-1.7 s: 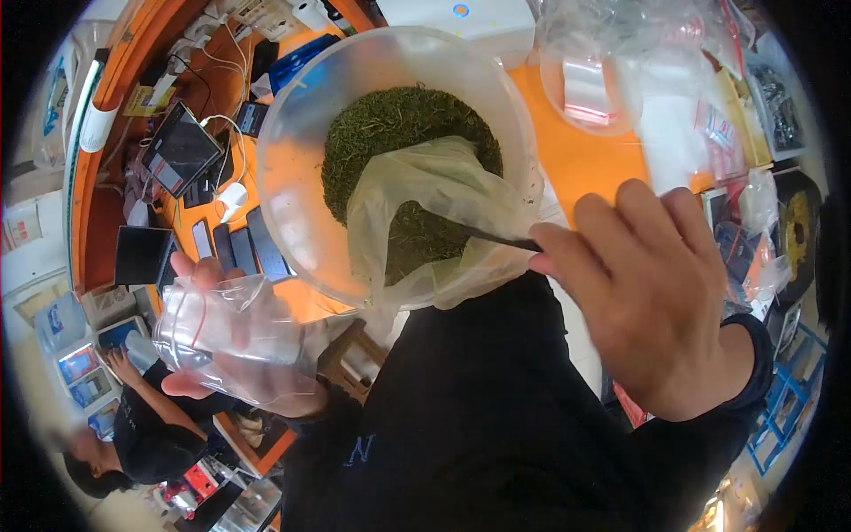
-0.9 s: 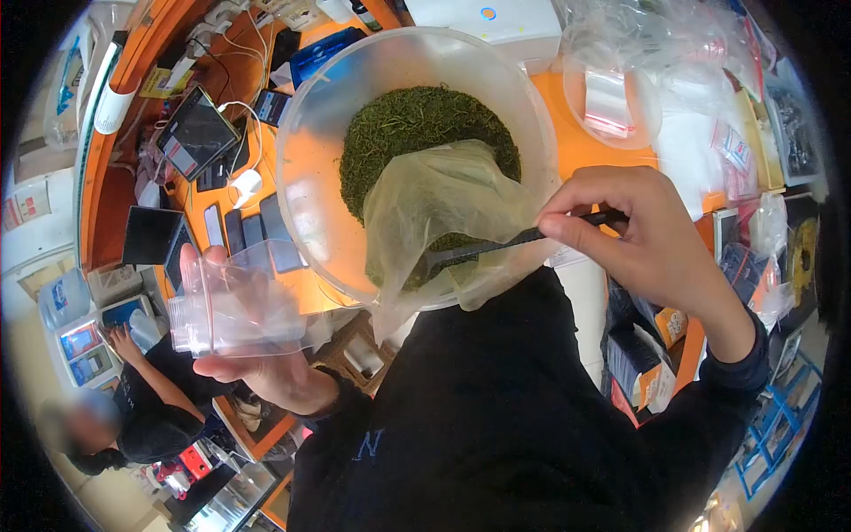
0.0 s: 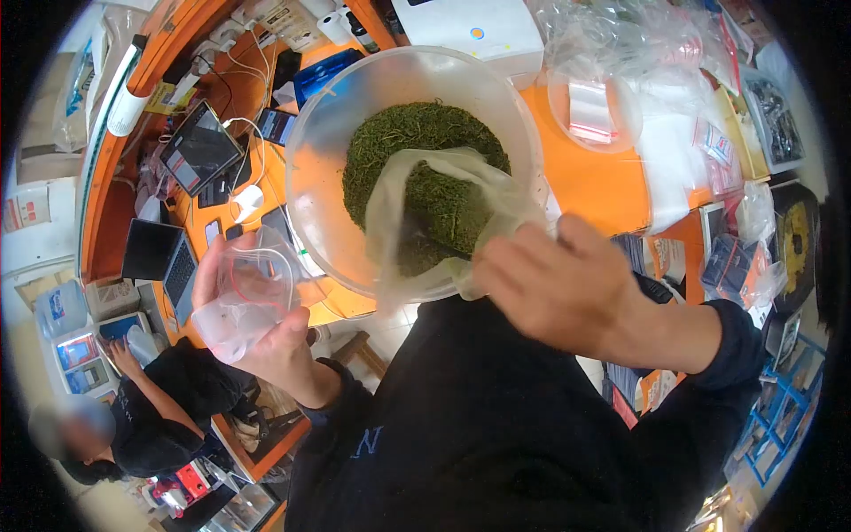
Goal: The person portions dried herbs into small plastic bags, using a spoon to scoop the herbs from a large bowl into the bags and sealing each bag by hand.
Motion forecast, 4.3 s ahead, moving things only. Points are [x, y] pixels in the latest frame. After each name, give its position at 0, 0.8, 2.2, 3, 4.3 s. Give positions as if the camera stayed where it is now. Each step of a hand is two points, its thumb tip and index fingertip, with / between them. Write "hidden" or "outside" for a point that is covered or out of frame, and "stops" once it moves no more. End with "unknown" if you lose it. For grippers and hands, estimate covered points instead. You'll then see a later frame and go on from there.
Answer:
black long-handled spoon: [459, 253] [522, 243] [561, 158] [518, 178] [538, 224]
bundle of empty clear zip bags: [237, 327] [240, 325] [329, 223] [293, 220] [254, 223]
small clear zip bag: [266, 275] [276, 274] [372, 246] [345, 242] [308, 199]
left hand: [307, 311]/[204, 241] [322, 312]/[215, 235] [416, 238]/[283, 122] [380, 219]/[255, 135] [282, 201]/[284, 173]
right hand: [498, 272]/[507, 272] [582, 247]/[586, 244] [641, 212]/[654, 184] [593, 321]/[582, 295] [331, 168]/[330, 152]

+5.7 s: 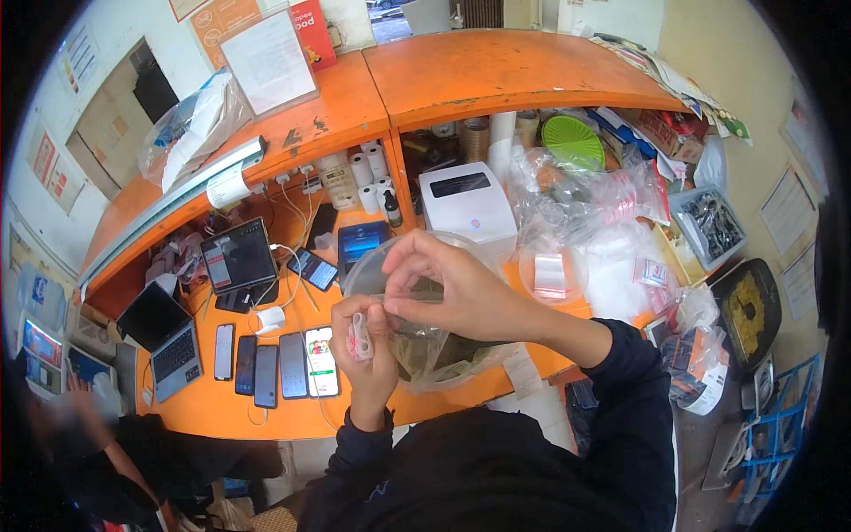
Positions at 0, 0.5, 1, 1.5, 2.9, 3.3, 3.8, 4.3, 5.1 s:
black long-handled spoon: [510, 340] [510, 340] [510, 340] [510, 340] [510, 340] [510, 340] [510, 340] [510, 340] [463, 359]
bundle of empty clear zip bags: [359, 338] [351, 356] [356, 310] [352, 309] [336, 355] [371, 382] [358, 381] [331, 387] [338, 361]
small clear zip bag: [399, 319] [404, 318] [514, 175] hidden hidden hidden hidden hidden hidden
small clear zip bag: hidden hidden hidden [380, 303] [378, 348] [388, 349] [376, 322] [351, 354] [354, 344]
left hand: [377, 306]/[374, 303] [359, 319]/[357, 314] [362, 277]/[350, 269] [351, 282]/[339, 271] [358, 327]/[362, 342] [407, 353]/[393, 355] [375, 332]/[366, 326] [384, 379]/[294, 327] [370, 361]/[295, 318]
right hand: [393, 311]/[394, 274] [415, 315]/[426, 278] [543, 160]/[560, 145] [400, 285]/[402, 277] [376, 351]/[368, 329] [402, 362]/[399, 353] [396, 294]/[361, 251] [507, 323]/[517, 287] [506, 352]/[501, 343]

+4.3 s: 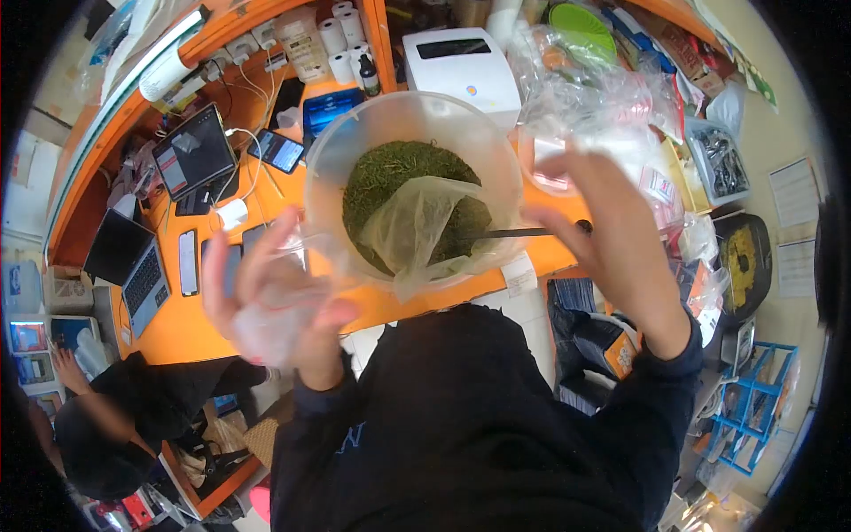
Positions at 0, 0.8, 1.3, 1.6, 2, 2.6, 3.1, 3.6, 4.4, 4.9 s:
black long-handled spoon: [519, 233] [471, 244] [483, 253] [499, 242] [505, 239] [563, 217] [530, 166] [490, 168] [509, 237] [509, 237]
bundle of empty clear zip bags: [277, 323] [289, 272] [288, 272] [289, 276] [297, 278] [366, 235] [378, 192] [355, 187] [344, 208] [316, 225]
small clear zip bag: [303, 263] [313, 242] [307, 243] [310, 245] [319, 246] [412, 218] [419, 201] [403, 196] [378, 181] [395, 214]
left hand: [356, 304]/[220, 231] [334, 272]/[229, 215] [328, 271]/[233, 223] [329, 270]/[235, 221] [352, 271]/[241, 220] [440, 239]/[389, 177] [448, 208]/[390, 138] [418, 189]/[363, 125] [424, 197]/[338, 118] [358, 191]/[353, 184]
right hand: [535, 213]/[553, 165] [519, 250]/[513, 237] [522, 248]/[513, 247] [539, 228]/[535, 229] [549, 228]/[543, 231] [633, 219]/[622, 210] [598, 187]/[597, 163] [630, 220]/[574, 177] [408, 215]/[387, 165] [426, 164]/[425, 148]

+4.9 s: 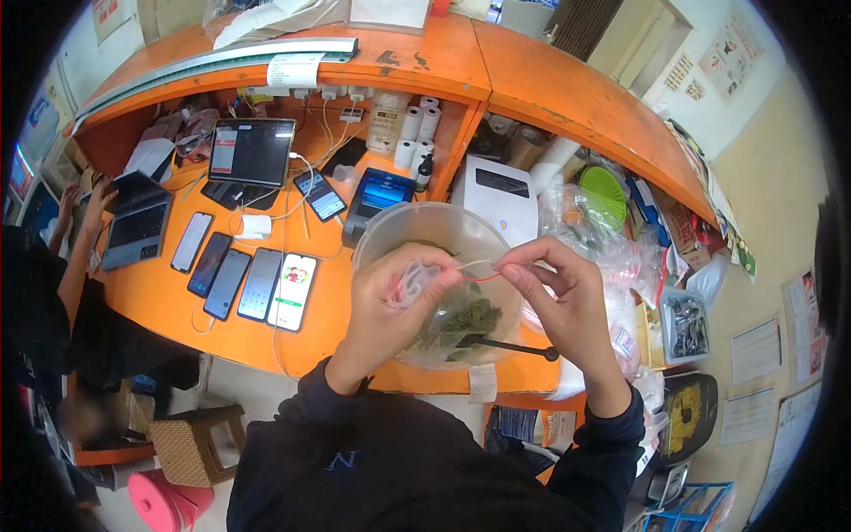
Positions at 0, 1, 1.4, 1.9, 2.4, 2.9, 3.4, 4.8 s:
bundle of empty clear zip bags: [411, 283] [427, 256] [400, 255] [390, 281] [387, 298] [418, 330] [428, 349] [356, 315]
small clear zip bag: [471, 299] [601, 222] [587, 217] hidden hidden hidden hidden hidden
small clear zip bag: hidden hidden hidden [445, 217] [438, 291] [452, 311] [461, 297] [370, 298]
left hand: [454, 275]/[449, 269] [455, 238]/[439, 225] [403, 215]/[400, 219] [403, 235]/[403, 238] [436, 271]/[427, 280] [456, 295]/[441, 306] [460, 305]/[465, 280] [392, 308]/[333, 249]
right hand: [505, 278]/[504, 267] [637, 211]/[653, 201] [589, 208]/[598, 199] [481, 204]/[491, 213] [461, 297]/[477, 255] [483, 292]/[487, 286] [495, 272]/[494, 217] [542, 378]/[533, 355]

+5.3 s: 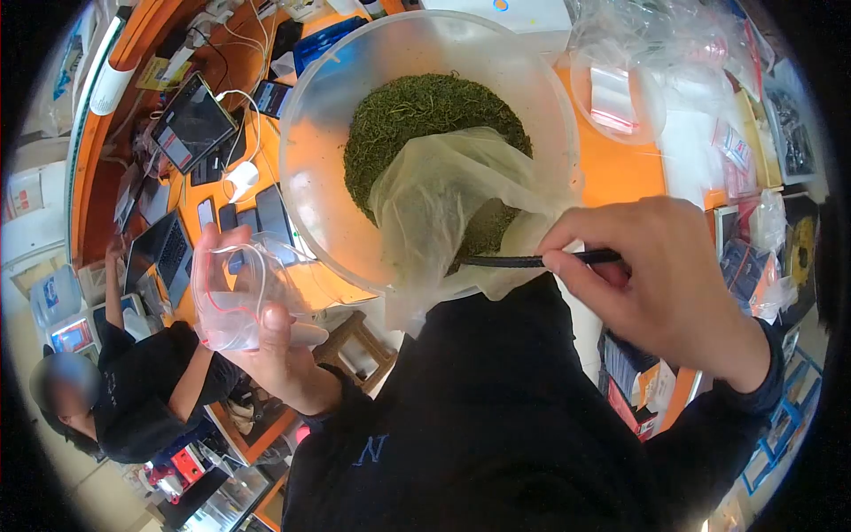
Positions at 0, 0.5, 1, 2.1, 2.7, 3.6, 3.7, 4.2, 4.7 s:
black long-handled spoon: [519, 261] [539, 249] [562, 242] [536, 124] [688, 207] [578, 218] stops
bundle of empty clear zip bags: [246, 326] [243, 317] [248, 317] [318, 203] [270, 218] [208, 273] [208, 282] [247, 352] [263, 194]
small clear zip bag: [259, 279] [253, 268] [279, 264] [375, 197] [316, 210] [248, 286] [251, 284] [301, 352] outside
left hand: [271, 307]/[200, 232] [278, 287]/[190, 222] [326, 282]/[241, 222] [399, 211]/[353, 149] [344, 218]/[273, 126] [215, 247]/[214, 201] [194, 249]/[211, 204] [210, 270]/[216, 222] [200, 111]/[230, 72]
right hand: [570, 262]/[578, 260] [608, 244]/[608, 248] [636, 244]/[637, 245] [701, 208]/[708, 177] unknown

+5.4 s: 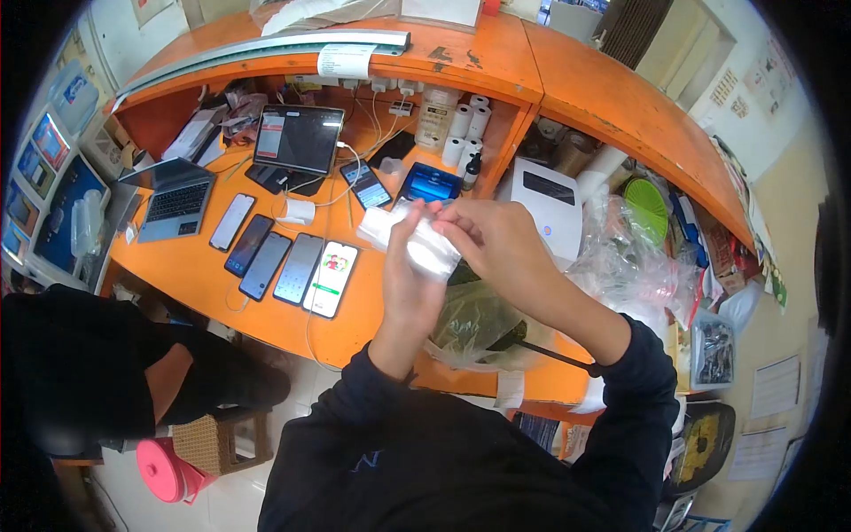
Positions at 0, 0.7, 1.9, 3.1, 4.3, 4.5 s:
black long-handled spoon: [543, 351] [543, 351] [543, 351] [518, 344] [541, 356] [565, 352]
bundle of empty clear zip bags: [410, 242] [418, 240] [500, 348] [344, 302] [450, 317] [458, 301]
small clear zip bag: [433, 229] [486, 202] [499, 252] [356, 312] [481, 311] [492, 308]
left hand: [405, 212]/[419, 200] [456, 225]/[455, 239] [530, 303]/[547, 266] [314, 302]/[345, 230] [501, 335]/[455, 251] [500, 329]/[486, 246]
right hand: [443, 227]/[450, 230] [525, 168]/[532, 162] [546, 279]/[543, 226] [540, 357]/[536, 341] [587, 362]/[583, 363] [608, 361]/[606, 360]

